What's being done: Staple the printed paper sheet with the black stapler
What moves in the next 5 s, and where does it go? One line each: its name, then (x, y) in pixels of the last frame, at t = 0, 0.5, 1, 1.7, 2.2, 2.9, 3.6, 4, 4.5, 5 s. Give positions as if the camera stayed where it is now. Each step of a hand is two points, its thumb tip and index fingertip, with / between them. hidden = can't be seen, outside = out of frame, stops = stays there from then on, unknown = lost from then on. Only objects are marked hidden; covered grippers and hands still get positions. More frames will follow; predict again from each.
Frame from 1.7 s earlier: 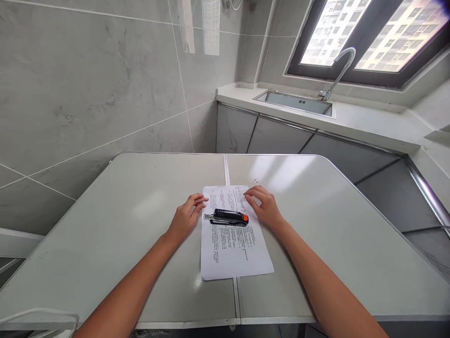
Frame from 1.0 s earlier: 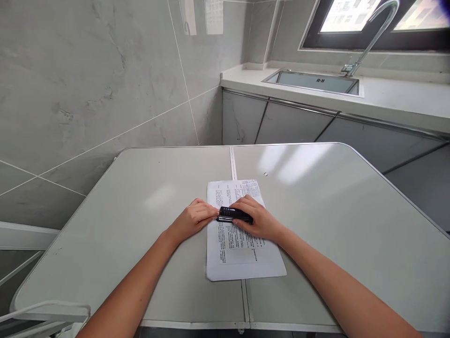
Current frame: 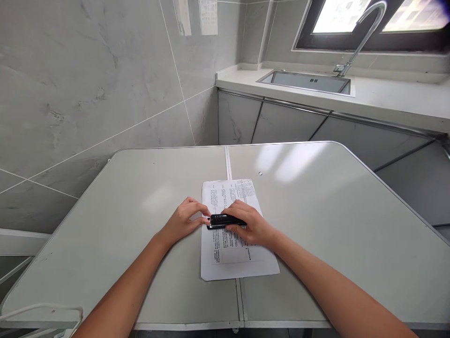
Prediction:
black stapler with orange button: (227, 222) (255, 187) (264, 196) (261, 188) (259, 188) (263, 185) (221, 218) (227, 222) (272, 227) (276, 232)
printed white paper sheet: (236, 228) (233, 228) (227, 223) (227, 225) (226, 225) (226, 225) (226, 225) (234, 229) (276, 232) (278, 236)
left hand: (208, 218)/(208, 216) (215, 219)/(220, 205) (210, 218)/(214, 203) (210, 220)/(215, 206) (210, 221)/(215, 206) (210, 220)/(215, 205) (189, 193)/(190, 201) (187, 190)/(189, 196) (174, 186)/(170, 200) (157, 182)/(154, 200)
right hand: (227, 227)/(222, 219) (258, 189)/(255, 182) (265, 196)/(256, 191) (264, 189)/(251, 180) (266, 189)/(250, 181) (270, 186)/(260, 175) (225, 225)/(223, 215) (234, 231)/(234, 227) (274, 236)/(279, 234) (298, 172)/(308, 183)

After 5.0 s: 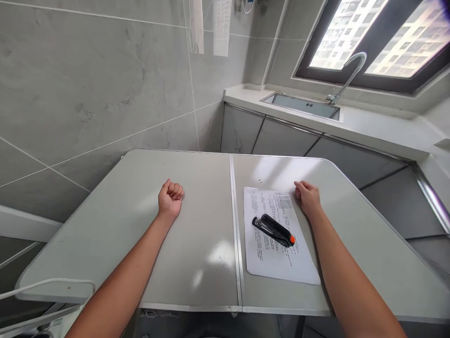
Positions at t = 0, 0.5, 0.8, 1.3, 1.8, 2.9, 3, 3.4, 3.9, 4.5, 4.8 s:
black stapler with orange button: (274, 230) (274, 230) (274, 230) (274, 230) (274, 230) (274, 230) (274, 230) (272, 233) (261, 251) (194, 236) (195, 236)
printed white paper sheet: (275, 233) (275, 233) (275, 233) (275, 233) (275, 233) (275, 233) (275, 233) (273, 237) (259, 253) (196, 241) (196, 241)
left hand: (172, 179)/(167, 195) (180, 182)/(177, 179) (186, 187)/(177, 186) (185, 190)/(179, 183) (176, 183)/(175, 184) (189, 193)/(189, 194) (189, 194)/(190, 195) (199, 203)/(203, 207) (186, 202)/(183, 208) (148, 201)/(143, 208) (147, 202)/(143, 207)
right hand: (294, 181)/(302, 192) (296, 187)/(308, 197) (282, 196)/(299, 202) (283, 194)/(298, 200) (278, 194)/(294, 199) (264, 195)/(267, 205) (265, 195)/(266, 203) (255, 206)/(246, 199) (235, 219)/(224, 209) (186, 208)/(181, 196) (251, 183)/(244, 177)

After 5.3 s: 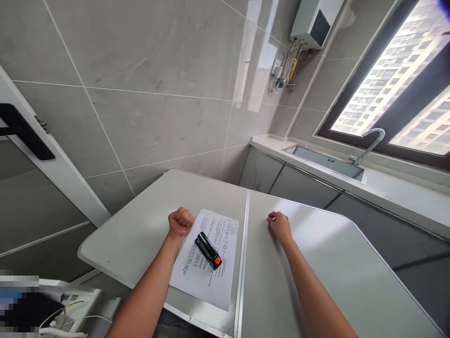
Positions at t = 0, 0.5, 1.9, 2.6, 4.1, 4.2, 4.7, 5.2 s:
left hand: (181, 216)/(176, 220) (180, 212)/(175, 222) (183, 211)/(177, 220) (201, 209)/(193, 208) (197, 207)/(190, 207) (198, 208)/(190, 208) (203, 210)/(196, 210) (189, 221)/(185, 226)
right hand: (269, 218)/(265, 218) (217, 199)/(216, 200) (273, 234)/(283, 241) (255, 226)/(267, 235) (230, 251)/(233, 236) (229, 251)/(230, 237) (229, 253)/(225, 240) (232, 256)/(230, 236)

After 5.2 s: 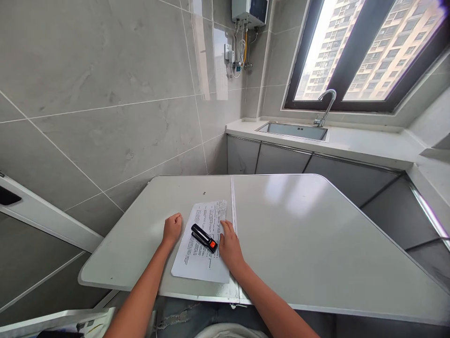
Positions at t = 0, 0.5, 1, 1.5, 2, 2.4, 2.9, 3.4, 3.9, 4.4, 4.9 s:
black stapler with orange button: (204, 238) (211, 240) (232, 236) (235, 235) (232, 234) (230, 226) (230, 227) (230, 228) (230, 226) (226, 225) (226, 223)
printed white paper sheet: (205, 240) (210, 242) (233, 238) stops
left hand: (181, 220)/(178, 225) (182, 222)/(180, 227) (185, 221)/(186, 226) (218, 234)/(221, 228) (218, 234)/(220, 226) (218, 234)/(220, 225) (218, 231)/(219, 228) (217, 234)/(218, 229) (216, 234)/(215, 230) (216, 234)/(215, 228) (208, 209)/(217, 212)
right hand: (225, 237)/(219, 221) (234, 242)/(223, 222) (255, 232)/(245, 221) (258, 227)/(251, 223) (237, 237)/(234, 234) (234, 229)/(230, 224) (244, 224)/(241, 227) (245, 222)/(256, 230) (244, 226)/(258, 228) (231, 232)/(227, 225) (234, 227)/(221, 225)

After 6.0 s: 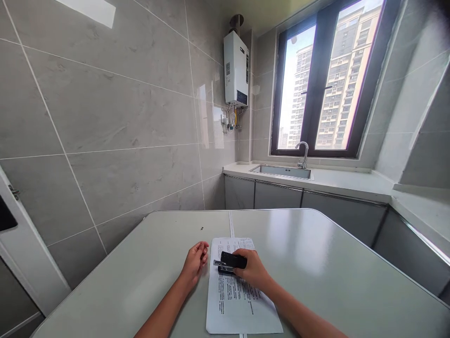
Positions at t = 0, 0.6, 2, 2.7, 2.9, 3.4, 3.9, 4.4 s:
black stapler with orange button: (232, 264) (227, 269) (228, 274) (230, 271) stops
left hand: (207, 241)/(207, 247) (209, 244)/(213, 240) (217, 258)/(211, 252) (204, 237)/(204, 229) (204, 238)/(207, 231) (201, 240)/(206, 242) (210, 247)/(209, 248) (211, 251)/(211, 248)
right hand: (237, 270)/(232, 260) (228, 269)/(220, 254) (226, 282)/(214, 263) (253, 247)/(253, 237) (254, 246)/(255, 235) (267, 242)/(259, 243) (267, 244)/(259, 246) (260, 243)/(252, 237)

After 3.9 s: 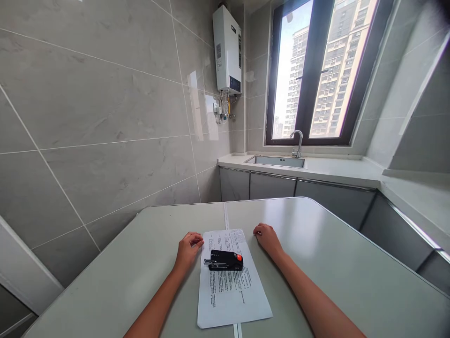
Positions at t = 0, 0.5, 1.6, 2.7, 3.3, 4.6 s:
black stapler with orange button: (225, 261) (225, 261) (226, 261) (224, 263) (224, 263) (261, 252)
left hand: (204, 241)/(203, 241) (205, 244)/(205, 241) (210, 266)/(211, 264) (204, 266)/(207, 269) (210, 263)/(209, 261) (207, 261)/(209, 248)
right hand: (261, 233)/(253, 236) (253, 233)/(246, 228) (227, 256)/(225, 253) (226, 270)/(224, 262) (223, 270)/(222, 261) (265, 255)/(255, 250)

